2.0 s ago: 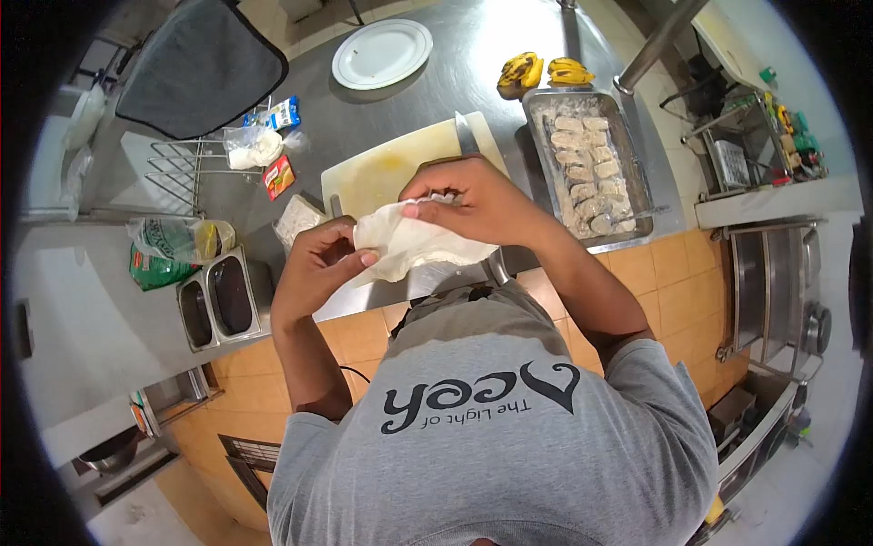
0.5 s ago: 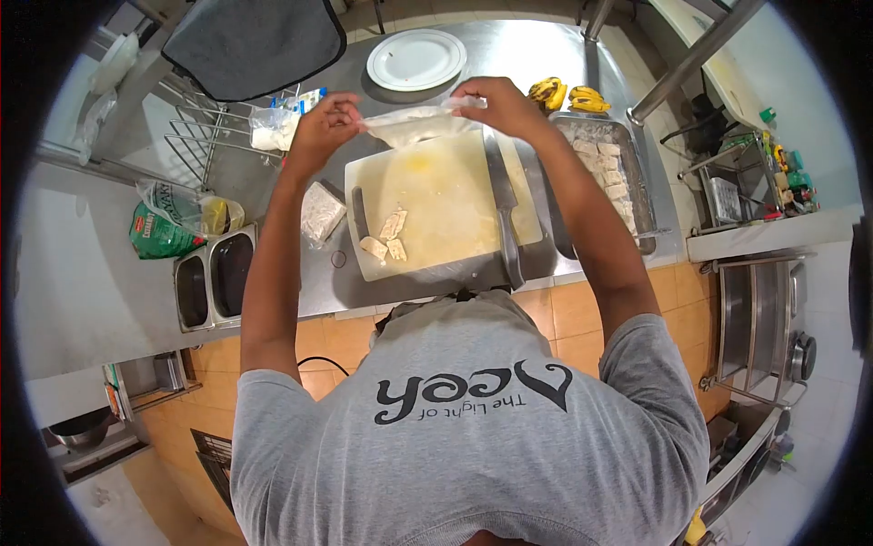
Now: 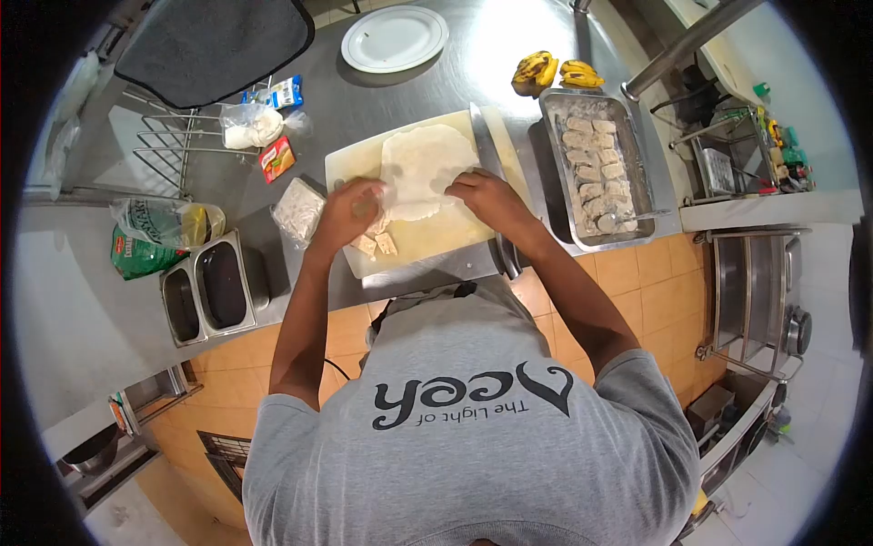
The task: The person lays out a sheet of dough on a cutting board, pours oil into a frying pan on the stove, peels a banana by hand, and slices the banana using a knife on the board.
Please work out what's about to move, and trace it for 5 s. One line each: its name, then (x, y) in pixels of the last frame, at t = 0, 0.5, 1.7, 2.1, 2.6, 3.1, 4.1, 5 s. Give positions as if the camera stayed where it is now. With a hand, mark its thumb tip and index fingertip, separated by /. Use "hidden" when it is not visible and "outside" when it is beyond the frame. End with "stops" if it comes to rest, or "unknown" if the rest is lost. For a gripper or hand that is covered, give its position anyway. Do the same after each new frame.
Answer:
small stack of tempeh slices: (370, 236) (370, 236) (364, 235) (385, 217) (385, 213) (368, 222) (373, 239) (625, 220)
single tempeh slice: (386, 244) (386, 244) (385, 248) (397, 249) (406, 248) (481, 234) (624, 214) hidden
left hand: (381, 204)/(382, 183) (377, 161)/(372, 160) (356, 249)/(357, 238) (388, 230)/(374, 201) (389, 228)/(382, 208) (372, 234)/(355, 218) (374, 250)/(360, 236) (614, 233)/(619, 209)
right hand: (466, 197)/(451, 193) (474, 204)/(460, 198) (386, 256)/(387, 238) (400, 259)/(399, 244) (411, 258)/(406, 250) (421, 250)/(402, 239) (633, 216)/(636, 189) (656, 327)/(667, 315)

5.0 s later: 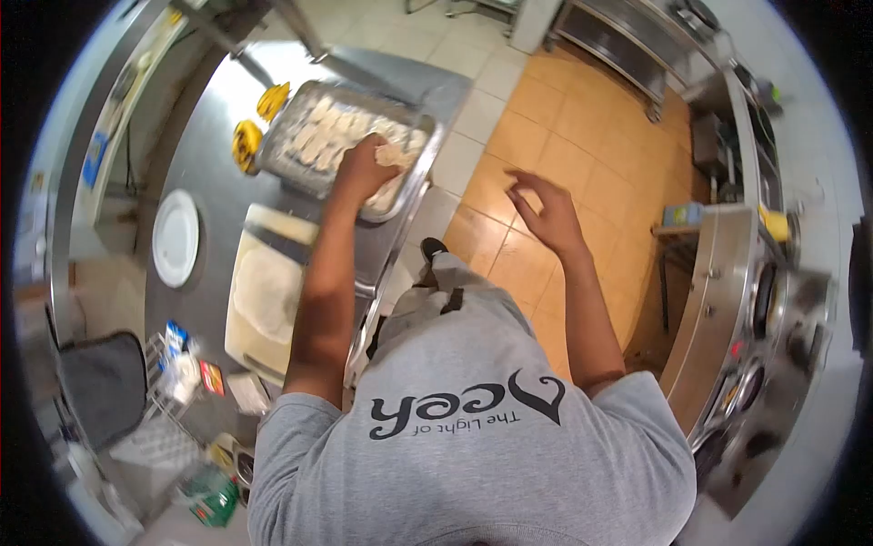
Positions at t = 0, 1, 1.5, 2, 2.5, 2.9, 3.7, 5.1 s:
red-handled metal tongs: hidden (750, 354) (750, 347) (786, 320) (787, 319) (792, 318) (793, 315) (787, 337)
left hand: (400, 173)/(384, 151) (549, 145)/(552, 130) (629, 198)/(628, 197) (690, 191)/(689, 191) (690, 217)/(691, 219) (716, 227)/(717, 229) (714, 229)/(714, 231) (700, 232)/(702, 235)
right hand: (515, 192)/(511, 171) (686, 348)/(689, 345) (733, 341)/(733, 352) (766, 335)/(766, 337) (771, 332)/(769, 335) (775, 332)/(774, 332) (776, 326)/(775, 327) (768, 352)/(774, 353)

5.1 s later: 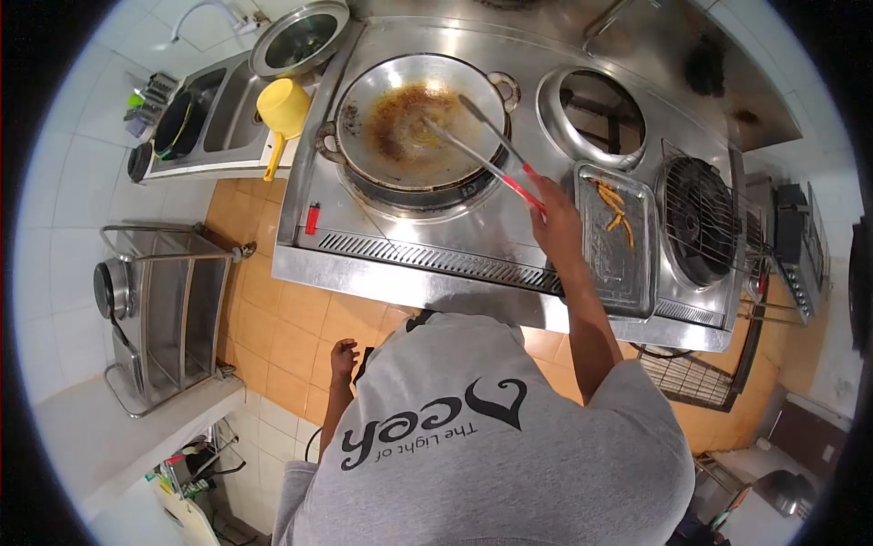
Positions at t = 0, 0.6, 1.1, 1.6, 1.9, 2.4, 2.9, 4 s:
red-handled metal tongs: (491, 153) (467, 153) (457, 157) (457, 156) (459, 156) (457, 158) (456, 162) (428, 163)
left hand: (349, 349)/(352, 339) (361, 358)/(359, 353) (352, 351)/(353, 349) (356, 350)/(356, 346) (355, 349)/(356, 345) (354, 350)/(355, 346) (354, 347)/(354, 345) (371, 421)/(373, 417)
right hand: (534, 203)/(537, 177) (503, 188)/(507, 165) (494, 189)/(498, 165) (493, 186)/(498, 166) (497, 187)/(500, 166) (495, 191)/(500, 168) (489, 201)/(496, 170) (461, 228)/(461, 192)

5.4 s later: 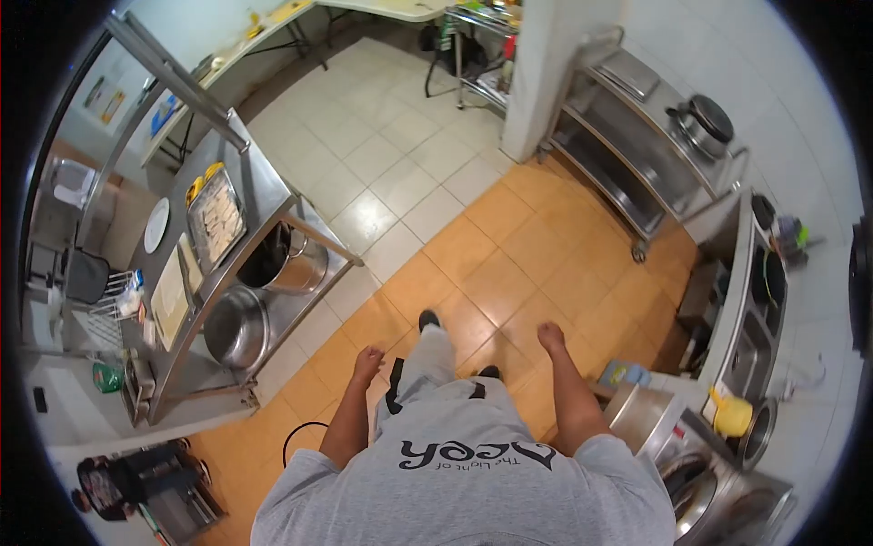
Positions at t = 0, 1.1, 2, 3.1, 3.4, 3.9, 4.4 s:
clear bottle of cooking oil: hidden (254, 16) (254, 16) (255, 18) (254, 3) outside (325, 19)
green bottle cap: hidden (249, 8) (249, 8) (249, 9) outside outside (325, 4)
left hand: (382, 350)/(382, 351) (325, 143)/(326, 145) (280, 63)/(281, 65) (256, 15)/(249, 19) (256, 0)/(250, 4) outside (319, 19)/(333, 15)
right hand: (538, 323)/(541, 328) (458, 116)/(464, 122) (388, 56)/(389, 60) (313, 46)/(315, 48) (298, 51)/(300, 52) (298, 37)/(303, 39) (313, 19)/(334, 18)

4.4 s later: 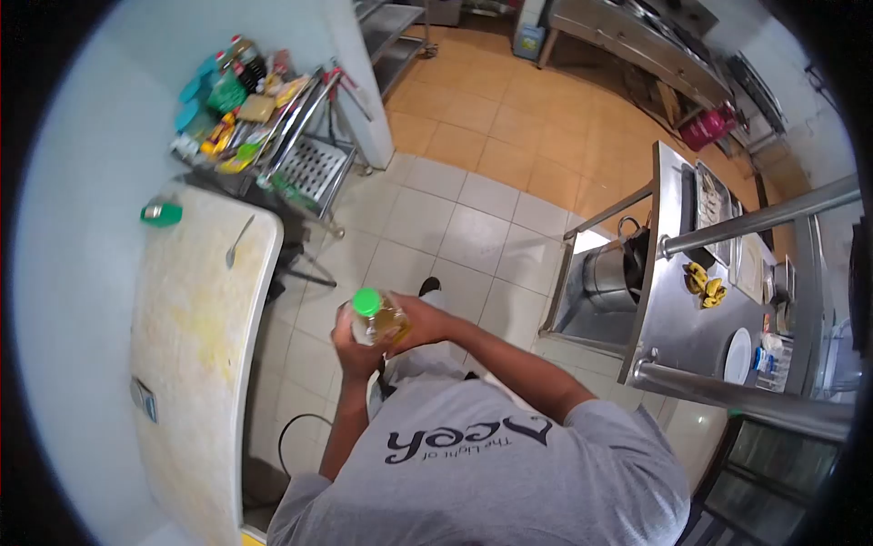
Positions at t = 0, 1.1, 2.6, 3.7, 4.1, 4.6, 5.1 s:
clear bottle of cooking oil: (382, 322) (594, 28) outside (652, 8) stops
green bottle cap: (367, 302) (601, 3) outside (605, 3) stops
left hand: (394, 330)/(369, 303) (598, 13)/(598, 15) outside outside outside outside outside
right hand: (391, 358)/(372, 303) (589, 35)/(579, 28) outside (649, 6)/(649, 5) stops

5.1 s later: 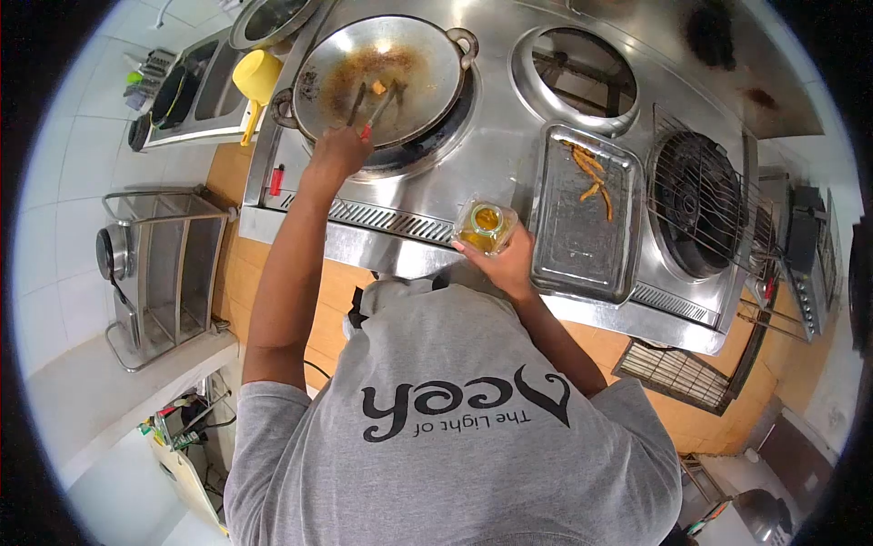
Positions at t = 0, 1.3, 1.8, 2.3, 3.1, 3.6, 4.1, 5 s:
red-handled metal tongs: (366, 120) (359, 138) (351, 113) (338, 117) (321, 114) (322, 101) (330, 109) (334, 166)
clear bottle of cooking oil: (484, 228) (479, 235) (487, 232) (483, 232) (489, 235) (496, 230) (495, 231) (502, 206)
small golden fried piece: (378, 87) (409, 99) (384, 65) (400, 65) (368, 81) (367, 73) (381, 78) (395, 117)
left hand: (367, 144)/(351, 149) (339, 147)/(344, 161) (332, 154)/(327, 144) (286, 176)/(291, 152) (287, 148)/(292, 118) (296, 133)/(297, 114) (294, 137)/(295, 130) (292, 210)/(295, 183)
right hand: (456, 244)/(481, 212) (454, 251)/(483, 219) (461, 246)/(490, 215) (457, 248)/(486, 217) (462, 249)/(491, 217) (470, 244)/(500, 214) (469, 245)/(500, 215) (474, 219)/(502, 193)

